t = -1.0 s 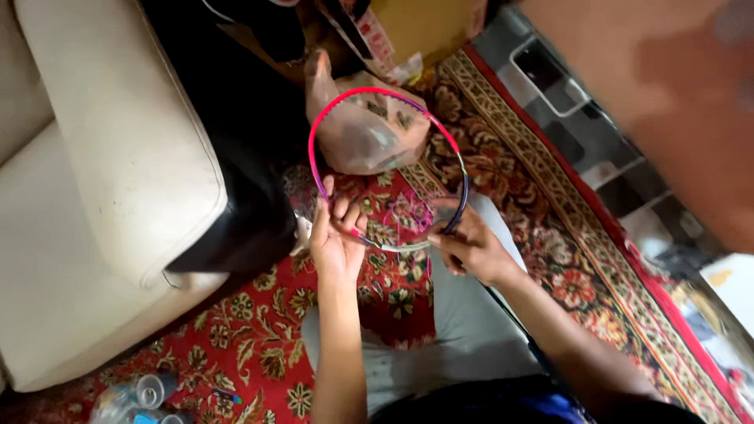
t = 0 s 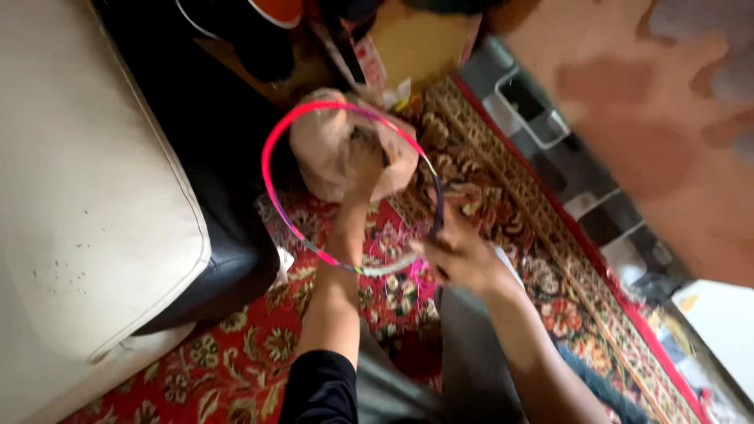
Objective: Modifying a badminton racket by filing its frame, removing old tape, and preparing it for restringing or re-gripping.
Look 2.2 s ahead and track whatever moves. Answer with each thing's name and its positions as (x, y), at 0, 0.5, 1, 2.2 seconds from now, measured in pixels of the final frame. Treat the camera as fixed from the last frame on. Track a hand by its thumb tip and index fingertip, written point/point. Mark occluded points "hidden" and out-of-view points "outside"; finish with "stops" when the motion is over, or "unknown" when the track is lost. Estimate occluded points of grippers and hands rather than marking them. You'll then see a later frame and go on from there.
pink and black badminton racket: (356, 191) (429, 164) (458, 123) outside
black Yonex string packet: hidden (415, 145) (422, 120) (445, 39)
translucent plastic bag: (351, 148) (408, 147) stops
left hand: (379, 151)/(375, 140) (397, 144)/(395, 121) (395, 119)/(395, 100) (442, 62)/(445, 70)
right hand: (420, 248)/(430, 189) (458, 233)/(482, 187) (479, 196)/(518, 144) (548, 48)/(566, 30)

